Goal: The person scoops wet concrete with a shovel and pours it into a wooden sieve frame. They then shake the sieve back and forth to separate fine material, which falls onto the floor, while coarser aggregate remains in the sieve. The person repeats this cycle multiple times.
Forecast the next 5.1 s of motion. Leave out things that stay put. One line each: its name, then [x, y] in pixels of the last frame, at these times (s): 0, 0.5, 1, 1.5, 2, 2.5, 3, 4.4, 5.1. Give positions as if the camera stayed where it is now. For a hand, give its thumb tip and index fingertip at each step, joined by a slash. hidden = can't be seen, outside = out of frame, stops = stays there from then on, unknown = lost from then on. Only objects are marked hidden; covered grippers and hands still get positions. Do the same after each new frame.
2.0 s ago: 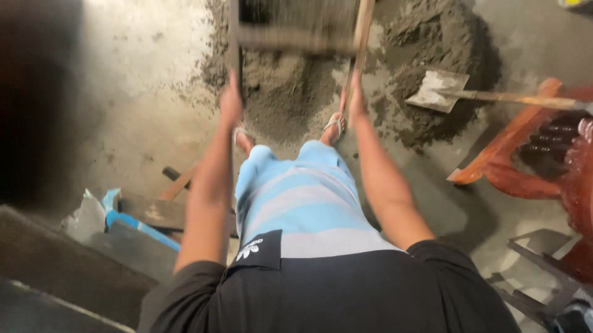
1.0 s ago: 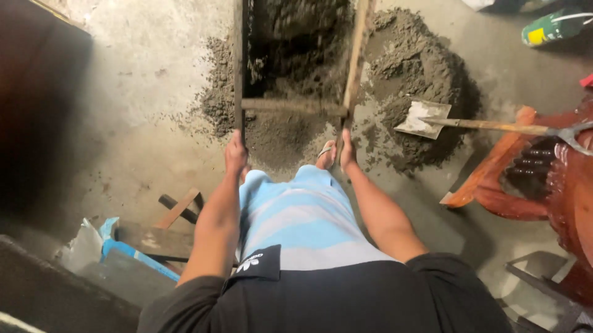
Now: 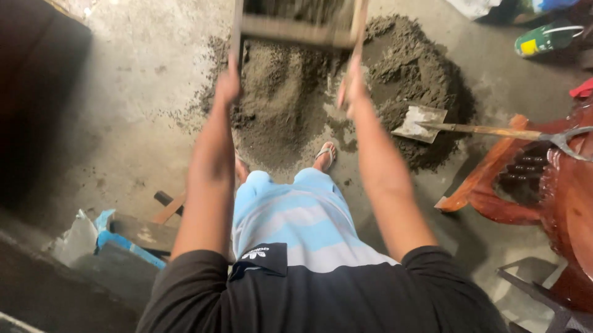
wooden sieve frame: [300, 17] [299, 59] [333, 13] [301, 39] [303, 49] [363, 50] [298, 53] [299, 51] [302, 51]
left hand: [235, 54]/[244, 77] [236, 132]/[239, 137] [225, 24]/[236, 49] [239, 97]/[239, 91] [240, 125]/[242, 134] [227, 38]/[232, 48] [232, 105]/[239, 119] [234, 132]/[240, 142] [236, 133]/[243, 150]
right hand: [357, 57]/[346, 67] [343, 130]/[329, 147] [370, 28]/[350, 58] [353, 90]/[338, 111] [345, 125]/[330, 144] [370, 31]/[354, 55] [347, 107]/[330, 123] [343, 130]/[327, 145] [344, 132]/[329, 154]

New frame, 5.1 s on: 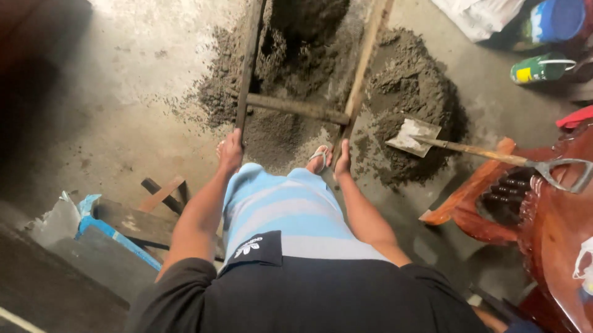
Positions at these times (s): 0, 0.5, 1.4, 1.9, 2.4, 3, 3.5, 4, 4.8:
wooden sieve frame: [312, 51] [344, 13] [316, 10] [305, 20] [304, 55] [305, 15] [299, 24] [307, 63] [303, 53]
left hand: [237, 126]/[241, 145] [246, 11]/[245, 40] [254, 46]/[252, 61] [237, 58]/[243, 81] [231, 134]/[234, 146] [237, 52]/[239, 66] [231, 58]/[234, 69] [238, 137]/[240, 131] [239, 112]/[239, 120]
right hand: [346, 137]/[329, 158] [386, 33]/[360, 60] [375, 54]/[359, 76] [354, 79]/[337, 89] [339, 141]/[322, 154] [358, 70]/[346, 88] [348, 78]/[334, 84] [347, 136]/[331, 157] [342, 119]/[324, 135]

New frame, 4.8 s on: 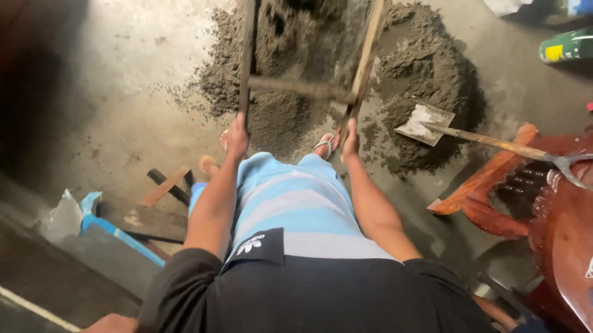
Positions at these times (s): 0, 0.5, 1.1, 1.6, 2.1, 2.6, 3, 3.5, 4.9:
wooden sieve frame: [310, 42] [349, 1] [303, 16] [311, 48] outside [308, 38] [313, 17] [315, 0] [335, 6]
left hand: [242, 109]/[243, 114] [247, 3]/[247, 38] [234, 58]/[242, 74] [244, 126]/[244, 130] [242, 8]/[235, 34] [238, 103]/[240, 97] [238, 72]/[245, 90] [243, 33]/[255, 68] [253, 90]/[252, 105]
right hand: [352, 115]/[333, 131] [386, 21]/[360, 46] [360, 70]/[344, 78] [351, 135]/[335, 151] [387, 32]/[361, 57] [352, 106]/[334, 123] [367, 89]/[345, 114] [377, 52]/[357, 71] [359, 113]/[340, 126]

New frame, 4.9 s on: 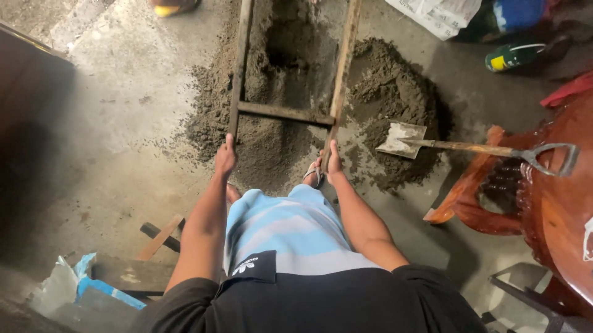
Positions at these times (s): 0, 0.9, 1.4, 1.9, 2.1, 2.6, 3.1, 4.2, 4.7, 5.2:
wooden sieve frame: [295, 51] [284, 41] [274, 62] [287, 63] [289, 64] [288, 43] outside [291, 13] outside [339, 106]
left hand: [231, 132]/[233, 146] [240, 99]/[234, 118] [228, 158]/[224, 158] [242, 156]/[235, 155] [235, 161]/[232, 161] [238, 142]/[236, 143] [234, 90]/[232, 100] [239, 135]/[231, 132] [209, 95]/[196, 98] [213, 229]/[209, 235]
right hand: [334, 138]/[319, 153] [341, 91]/[325, 116] [321, 138]/[311, 151] [333, 142]/[319, 163] [334, 146]/[318, 163] [337, 125]/[320, 148] [343, 73]/[328, 98] [334, 119]/[324, 133] [303, 84]/[295, 103] [292, 139]/[303, 143]

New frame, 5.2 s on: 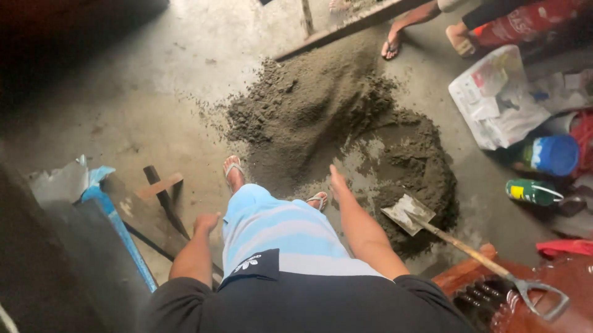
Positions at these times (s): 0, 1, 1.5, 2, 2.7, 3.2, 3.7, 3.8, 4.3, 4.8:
shovel with wooden shaft and D-grip: [463, 248] [463, 248] [463, 248] [463, 248] [475, 249] [465, 259] [423, 272] [425, 274] [433, 293] [427, 304]
left hand: [220, 205]/[213, 209] [233, 175]/[228, 179] [232, 168]/[225, 167] [259, 167]/[250, 166] [306, 224]/[296, 222] [307, 238]/[299, 235] [312, 240]/[305, 235] [320, 244]/[312, 238] [409, 300]/[398, 293] [468, 330]/[441, 324]
right hand: [330, 164]/[336, 172] [348, 205]/[344, 214] [352, 231]/[346, 238] [453, 281]/[449, 293] [538, 275]/[540, 289] [520, 294]/[519, 294] [483, 317]/[471, 316] [490, 324]/[478, 322] outside outside

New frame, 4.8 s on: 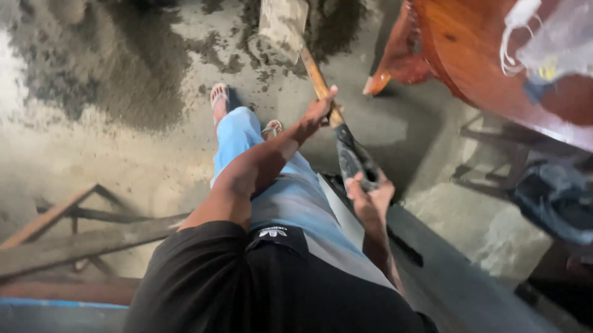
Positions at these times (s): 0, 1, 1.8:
shovel with wooden shaft and D-grip: [322, 93] outside [328, 35]
left hand: [338, 86]/[331, 102] [139, 70]/[157, 68] [282, 44]/[288, 65]
right hand: [350, 178]/[353, 184] [224, 35]/[231, 32] [315, 88]/[322, 94]

